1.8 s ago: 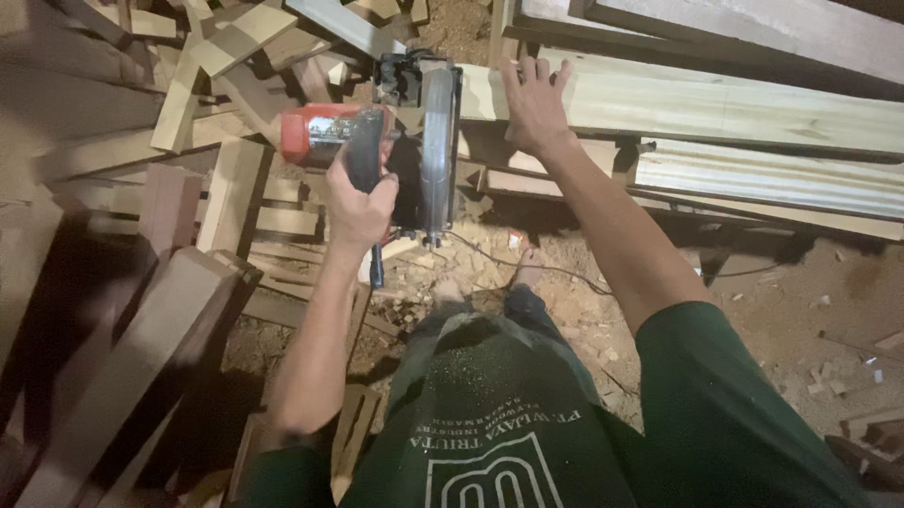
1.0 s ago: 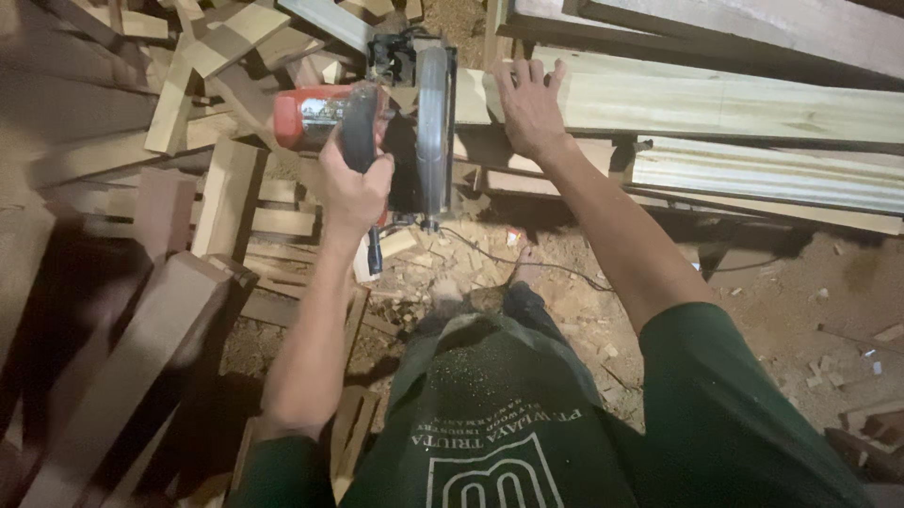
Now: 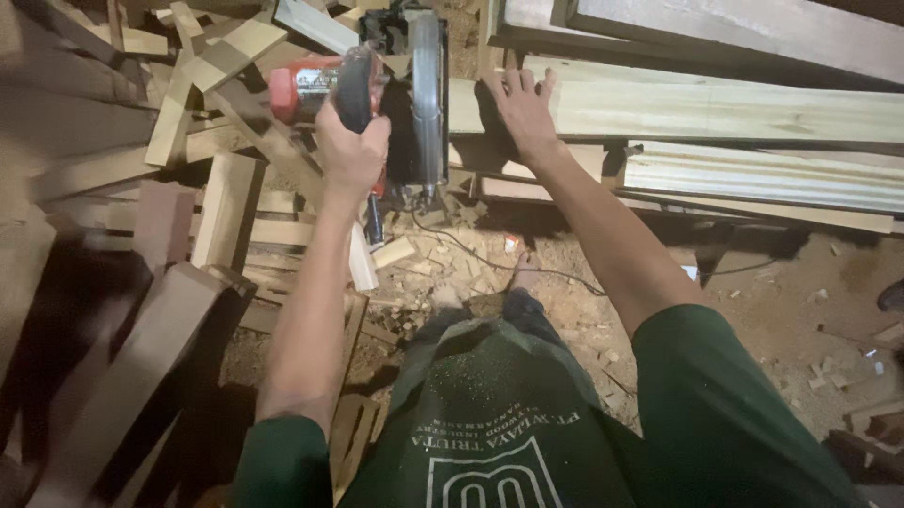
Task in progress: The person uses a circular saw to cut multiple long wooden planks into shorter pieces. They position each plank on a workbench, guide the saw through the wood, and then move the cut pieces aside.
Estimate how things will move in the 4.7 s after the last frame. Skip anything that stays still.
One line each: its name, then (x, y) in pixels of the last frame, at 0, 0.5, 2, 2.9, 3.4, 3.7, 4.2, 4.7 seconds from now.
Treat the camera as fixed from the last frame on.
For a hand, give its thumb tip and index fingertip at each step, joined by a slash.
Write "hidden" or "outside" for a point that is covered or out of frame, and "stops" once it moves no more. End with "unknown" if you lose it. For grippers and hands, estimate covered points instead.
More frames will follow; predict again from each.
red and grey circular saw: (373, 104) (341, 157) (359, 182) (375, 170) (377, 164) (378, 160) (380, 159) (378, 152)
pale greenish wooden plank: (664, 111) (675, 101) (451, 106) stops
left hand: (380, 115)/(372, 95) (340, 187)/(330, 163) (367, 209)/(356, 185) (376, 200)/(370, 186) (378, 200)/(373, 172) (380, 197)/(373, 176) (383, 194)/(375, 172) (383, 186)/(374, 168)
right hand: (517, 122)/(491, 69) (707, 147)/(735, 77) (523, 137)/(533, 73) (522, 137)/(529, 72) (527, 136)/(531, 71) stops

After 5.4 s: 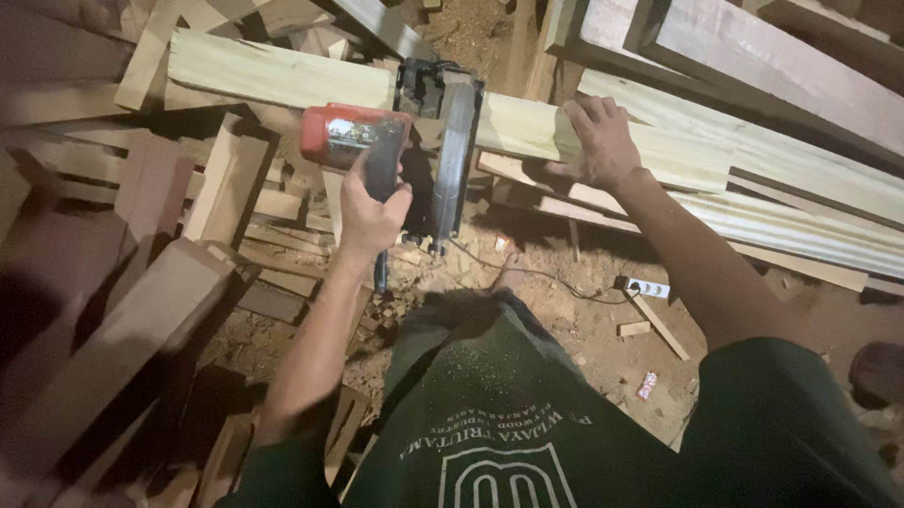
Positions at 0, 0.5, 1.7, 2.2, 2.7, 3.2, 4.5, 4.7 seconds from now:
red and grey circular saw: (403, 148) (401, 140) (390, 123) (325, 230) (351, 245) (382, 236) (372, 194) (377, 186)
pale greenish wooden plank: (482, 121) (483, 121) (593, 145) (574, 147) hidden hidden hidden hidden
striped pale wooden plank: (788, 230) (788, 230) (788, 230) (788, 230) (788, 230) (842, 244) (666, 176) (662, 184)
left hand: (404, 185)/(399, 160) (406, 174)/(399, 151) (391, 146)/(382, 122) (334, 260)/(315, 238) (360, 273)/(343, 258) (374, 260)/(360, 233) (371, 230)/(366, 208) (373, 221)/(368, 203)
right hand: (551, 171)/(569, 104) (551, 171)/(565, 106) (549, 177)/(568, 113) (578, 187)/(601, 130) (553, 49)/outside (737, 249)/(781, 189) (519, 173)/(549, 102) (522, 175)/(549, 108)

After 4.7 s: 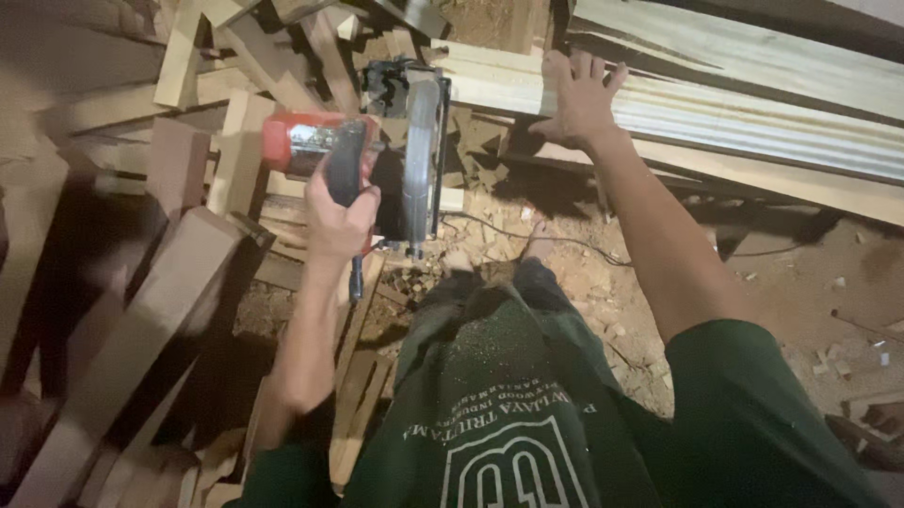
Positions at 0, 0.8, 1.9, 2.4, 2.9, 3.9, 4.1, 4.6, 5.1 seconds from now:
red and grey circular saw: (371, 154) (369, 145) (370, 128) (370, 122) (366, 116) (368, 100) (372, 94) (336, 126) (347, 174)
striped pale wooden plank: (678, 116) (676, 120) (687, 126) (687, 131) (688, 131) (693, 137) (696, 141) (671, 129) (638, 114)
left hand: (372, 189)/(365, 172) (371, 181)/(365, 159) (373, 165)/(366, 138) (371, 159)/(365, 138) (371, 150)/(363, 127) (371, 131)/(363, 109) (374, 125)/(367, 104) (338, 152)/(316, 119) (340, 211)/(331, 170)
right hand: (532, 131)/(554, 54) (530, 133)/(551, 58) (527, 139)/(551, 64) (528, 143)/(550, 68) (527, 144)/(546, 68) (528, 146)/(546, 74) (527, 146)/(545, 73) (510, 151)/(541, 67) (703, 167)/(728, 102)

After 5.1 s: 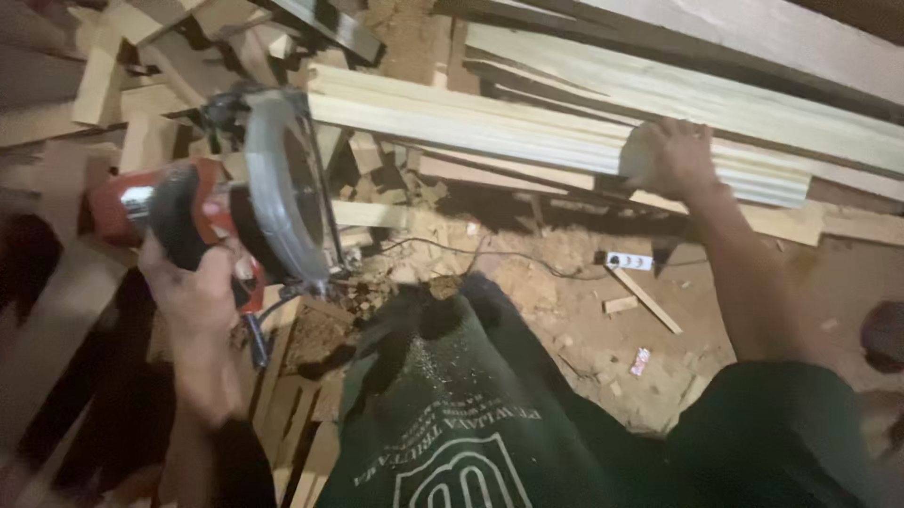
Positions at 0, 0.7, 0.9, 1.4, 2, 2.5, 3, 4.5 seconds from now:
red and grey circular saw: (233, 205) (240, 190) (249, 179) (270, 184) (279, 181) (281, 179) (283, 174) (284, 145)
striped pale wooden plank: (554, 138) (364, 99) (365, 101) (367, 108) (371, 108) (371, 110) (371, 114) (381, 126)
left hand: (228, 242)/(214, 201) (240, 233)/(228, 205) (251, 224)/(240, 197) (269, 224)/(263, 201) (277, 220)/(272, 201) (280, 217)/(273, 193) (283, 212)/(279, 194) (286, 180)/(276, 157)
right hand: (623, 187)/(642, 125) (430, 151)/(444, 85) (428, 153)/(436, 86) (423, 157)/(434, 86) (423, 156)/(432, 86) (426, 157)/(438, 88) (424, 159)/(435, 90) (444, 164)/(438, 105)

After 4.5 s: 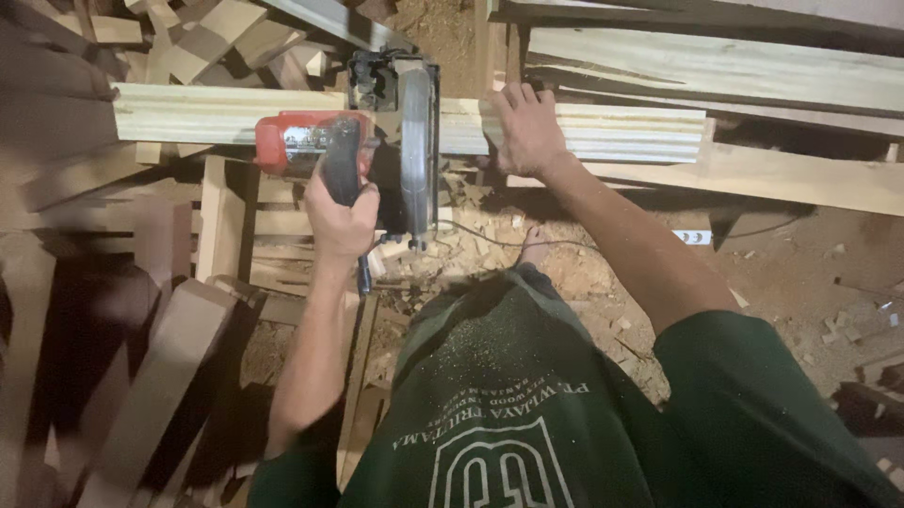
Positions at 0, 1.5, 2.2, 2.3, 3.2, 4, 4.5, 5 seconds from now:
red and grey circular saw: (364, 150) (361, 260) (378, 274) (374, 274) (379, 253) (412, 219) (436, 212) (436, 213)
striped pale wooden plank: (438, 124) (547, 130) hidden hidden hidden hidden hidden hidden
plain tan wooden plank: (720, 172) (720, 172) (720, 172) (705, 138) (533, 135) (461, 130) (469, 132) (469, 134)
left hand: (368, 184)/(357, 163) (368, 284)/(346, 255) (384, 298)/(367, 280) (383, 292)/(362, 273) (378, 287)/(365, 261) (418, 253)/(408, 229) (439, 247)/(431, 227) (439, 247)/(431, 230)
right hand: (502, 155)/(493, 96) (596, 188)/(620, 141) (551, 93)/(558, 35) (626, 138)/(640, 88) (623, 180)/(638, 113) (536, 160)/(537, 98) stops

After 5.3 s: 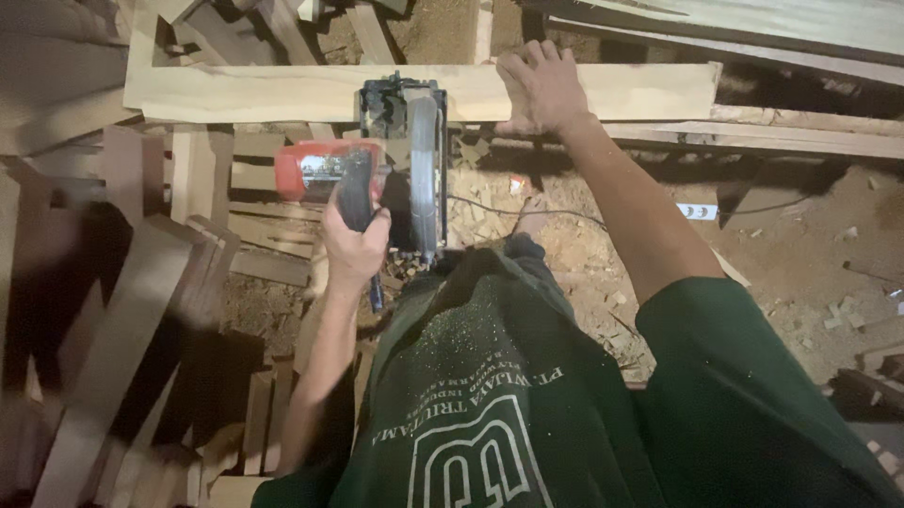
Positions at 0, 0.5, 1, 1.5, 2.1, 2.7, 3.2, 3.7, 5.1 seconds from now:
red and grey circular saw: (377, 172) (377, 170) (380, 166) (381, 162) (383, 154) (381, 149) (382, 147) (382, 140) (319, 147)
plain tan wooden plank: (435, 92) (432, 93) (435, 95) (437, 97) (435, 98) (433, 100) (435, 103) (438, 107) (570, 101)
left hand: (381, 211)/(372, 189) (380, 211)/(371, 191) (382, 210)/(375, 188) (386, 206)/(375, 190) (386, 199)/(376, 185) (387, 193)/(379, 182) (388, 193)/(381, 179) (389, 185)/(381, 168) (332, 174)/(316, 152)
right hand: (503, 133)/(506, 61) (502, 134)/(507, 64) (503, 136)/(508, 66) (505, 138)/(511, 71) (504, 140)/(508, 72) (503, 143)/(511, 74) (507, 146)/(512, 77) (509, 146)/(513, 80) (511, 144)/(520, 70)

